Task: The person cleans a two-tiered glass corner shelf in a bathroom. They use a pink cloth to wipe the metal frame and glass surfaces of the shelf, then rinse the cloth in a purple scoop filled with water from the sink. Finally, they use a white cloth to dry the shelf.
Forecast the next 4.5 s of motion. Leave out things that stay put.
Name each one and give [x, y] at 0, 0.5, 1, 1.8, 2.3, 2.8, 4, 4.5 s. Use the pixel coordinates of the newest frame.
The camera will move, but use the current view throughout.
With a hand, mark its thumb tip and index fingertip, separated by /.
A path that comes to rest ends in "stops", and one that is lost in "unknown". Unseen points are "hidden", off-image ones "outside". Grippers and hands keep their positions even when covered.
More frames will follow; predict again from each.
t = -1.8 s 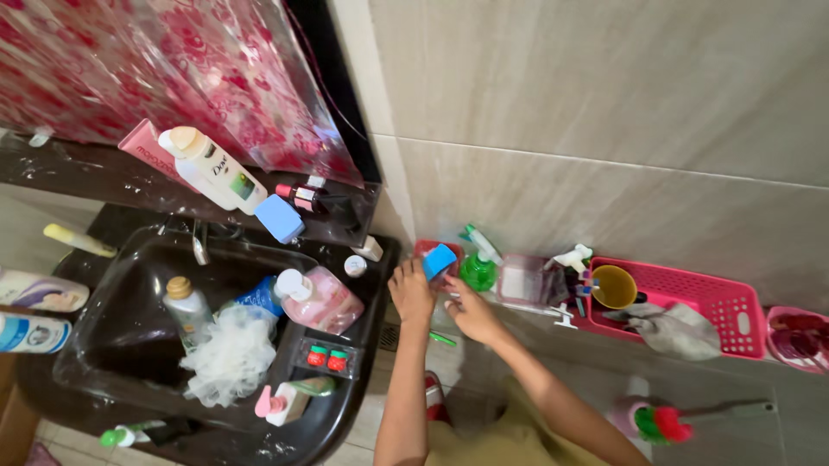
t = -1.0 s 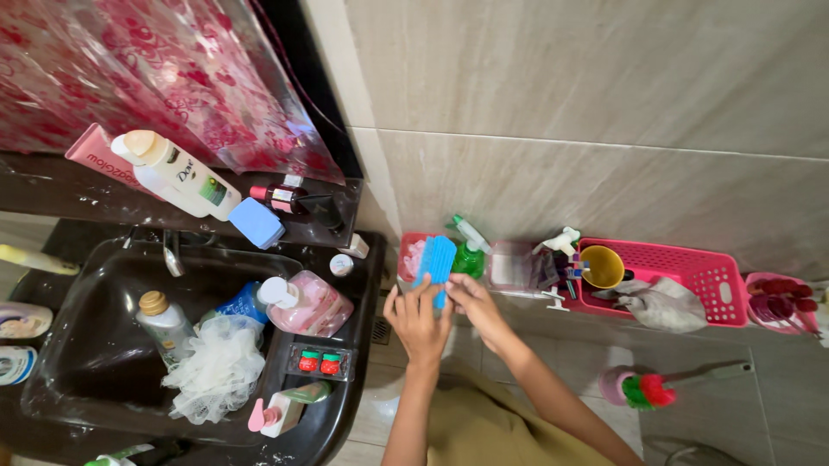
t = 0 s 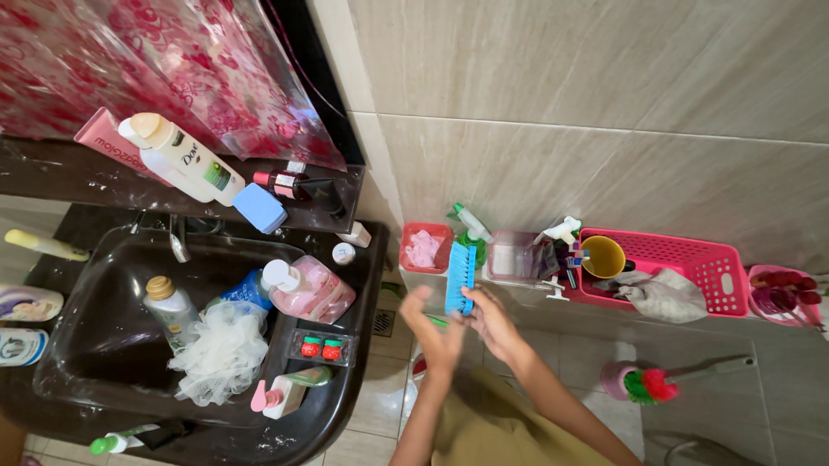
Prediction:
blue scrub brush: [460, 278] [466, 283] [463, 288] [450, 261] [445, 263] [438, 266] stops
pink cloth: [422, 249] [422, 249] [422, 249] [422, 249] [422, 249] [407, 259] [442, 230] [648, 222]
red plastic tray: [426, 249] [428, 248] [418, 257] [411, 254] [411, 247] [417, 246] [402, 249] [402, 249]
left hand: [455, 313]/[424, 296] [434, 265]/[443, 277] [423, 278]/[424, 275] [419, 270]/[424, 272] [427, 266]/[441, 271] [431, 269]/[424, 270] [410, 302]/[404, 296] [574, 256]/[556, 236]
right hand: [466, 292]/[463, 292] [474, 294]/[465, 289] [479, 298]/[466, 294] [461, 273]/[458, 270] [426, 248]/[423, 240] [416, 250]/[411, 245] [448, 246]/[464, 206] [668, 238]/[687, 208]

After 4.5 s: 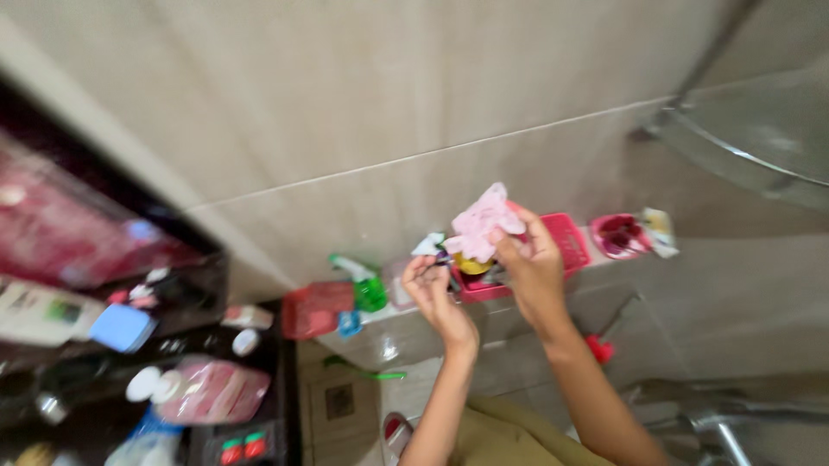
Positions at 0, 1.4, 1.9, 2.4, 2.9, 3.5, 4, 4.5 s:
pink cloth: [483, 224] [712, 128] [687, 132] [702, 134] [718, 138] [744, 115] [765, 132] [785, 141]
left hand: [440, 271]/[422, 258] [699, 166]/[692, 121] [688, 155]/[690, 124] [705, 150]/[701, 125] [714, 144]/[698, 123] [719, 140]/[695, 120] stops
right hand: [495, 235]/[504, 205] [721, 146]/[695, 131] [700, 151]/[681, 144] [716, 147]/[692, 133] [732, 147]/[718, 133] [745, 131]/[738, 125] [775, 143]/[761, 127] [785, 142]/[787, 147]

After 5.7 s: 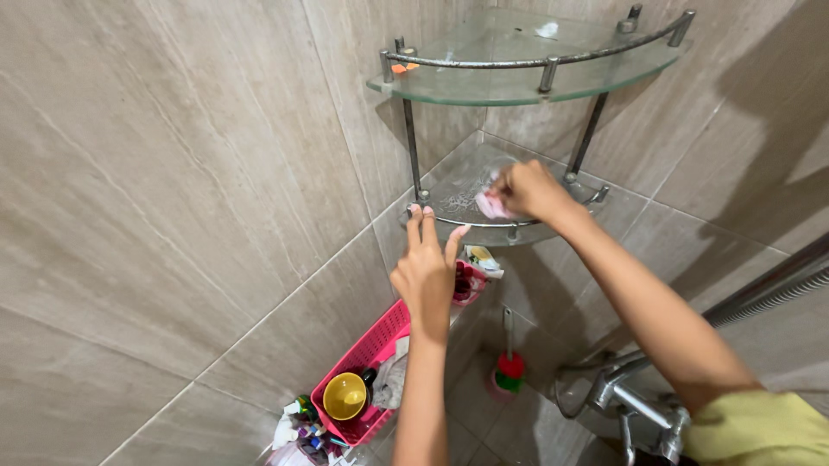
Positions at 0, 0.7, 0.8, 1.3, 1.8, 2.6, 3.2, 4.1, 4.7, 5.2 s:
pink cloth: [494, 203] [491, 202] [474, 209] [443, 209] [465, 219] [536, 216] [550, 205] [549, 190] [542, 187] [575, 204]
left hand: [461, 227]/[424, 210] [470, 243]/[429, 209] [475, 243]/[431, 207] [499, 244]/[420, 209] [514, 252]/[454, 208] [535, 239]/[522, 220] [542, 229]/[520, 220] [549, 227]/[540, 222] stops
right hand: [504, 197]/[492, 189] [509, 207]/[482, 212] [498, 215]/[474, 217] [453, 212]/[434, 211] [475, 217]/[452, 220] [537, 203]/[521, 209] [553, 194]/[529, 197] [564, 192]/[549, 182] [556, 184]/[554, 182] [592, 200]/[585, 196]

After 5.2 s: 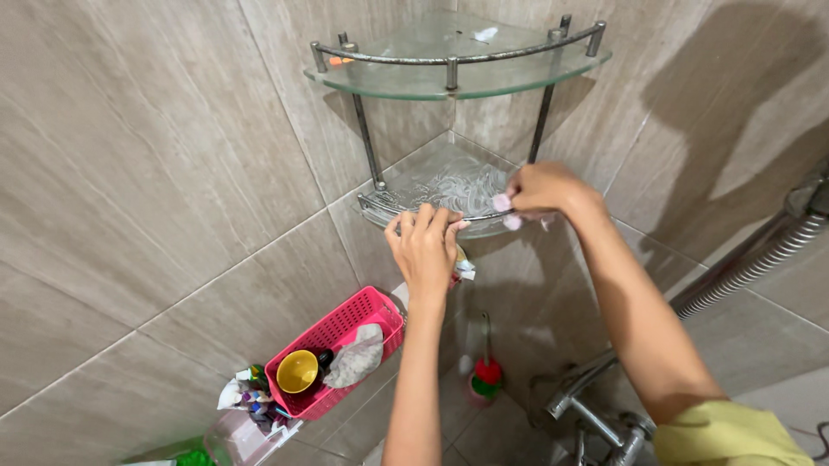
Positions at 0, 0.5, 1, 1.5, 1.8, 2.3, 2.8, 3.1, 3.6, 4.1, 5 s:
pink cloth: [509, 208] [509, 202] [536, 209] [480, 236] [533, 219] [552, 235] [547, 221] [546, 215] [560, 215] [576, 220] [528, 198]
right hand: [523, 205]/[520, 201] [523, 193]/[511, 188] [552, 225]/[542, 214] [489, 251]/[473, 235] [538, 236]/[525, 213] [554, 240]/[558, 223] [558, 218]/[556, 203] [559, 199]/[560, 193] [578, 195]/[568, 188] [588, 203]/[588, 193] [550, 213]/[525, 185]

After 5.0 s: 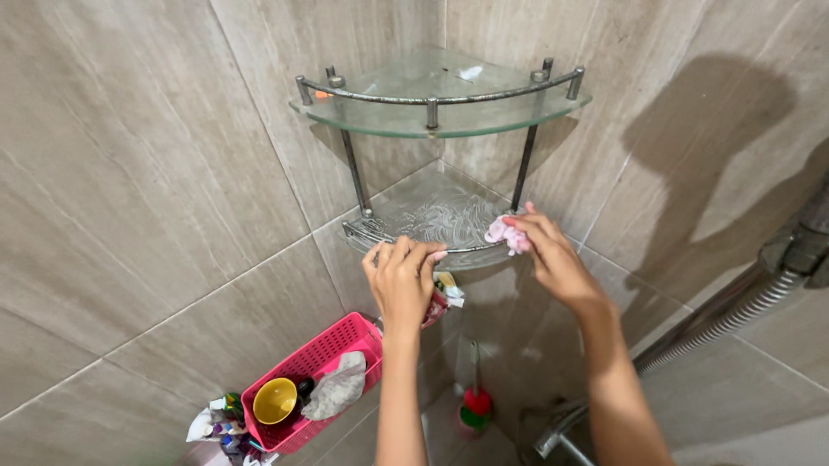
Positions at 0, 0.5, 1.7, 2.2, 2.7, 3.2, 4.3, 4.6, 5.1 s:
pink cloth: [509, 233] [504, 241] [448, 252] [391, 249] [431, 268] [368, 261] [353, 224] [348, 227] [390, 264]
left hand: [440, 252]/[438, 248] [430, 252]/[430, 242] [409, 249]/[418, 238] [361, 256]/[355, 243] [425, 264]/[432, 233] [357, 246]/[369, 233] [339, 226]/[348, 225] [336, 233]/[339, 225] [385, 270]/[390, 262]
right hand: [532, 248]/[506, 220] [535, 255]/[509, 231] [474, 262]/[453, 245] [411, 265]/[389, 239] [436, 275]/[444, 221] [475, 259]/[459, 250] [468, 253]/[455, 247] stops

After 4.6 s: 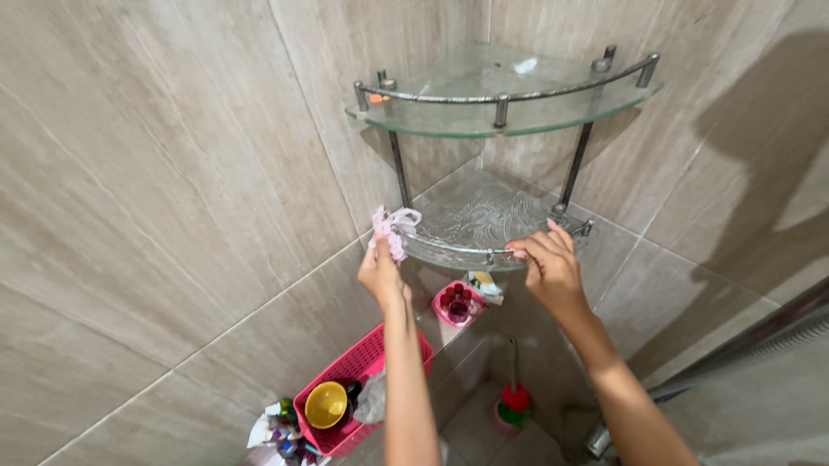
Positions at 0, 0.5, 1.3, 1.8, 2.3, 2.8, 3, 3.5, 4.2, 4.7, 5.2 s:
pink cloth: [392, 229] [439, 266] [576, 242] [504, 279] [507, 279] [509, 272] [536, 256] [548, 260] [539, 238] [525, 236] [504, 220]
left hand: [381, 236]/[383, 228] [435, 272]/[439, 264] [555, 253]/[563, 247] [499, 285]/[509, 273] [499, 287]/[496, 273] [489, 282]/[479, 256] [524, 272]/[525, 242] [532, 268]/[536, 239] [532, 267]/[537, 238] [519, 264]/[534, 234] [514, 267]/[531, 237]
right hand: [526, 252]/[512, 247] [525, 250]/[510, 245] [552, 227]/[531, 215] [581, 232]/[556, 218] [521, 292]/[520, 267] [520, 283]/[511, 260] [543, 269]/[537, 251] [559, 267]/[551, 258] [547, 251]/[546, 238] [536, 258]/[534, 240] [503, 217]/[493, 213]

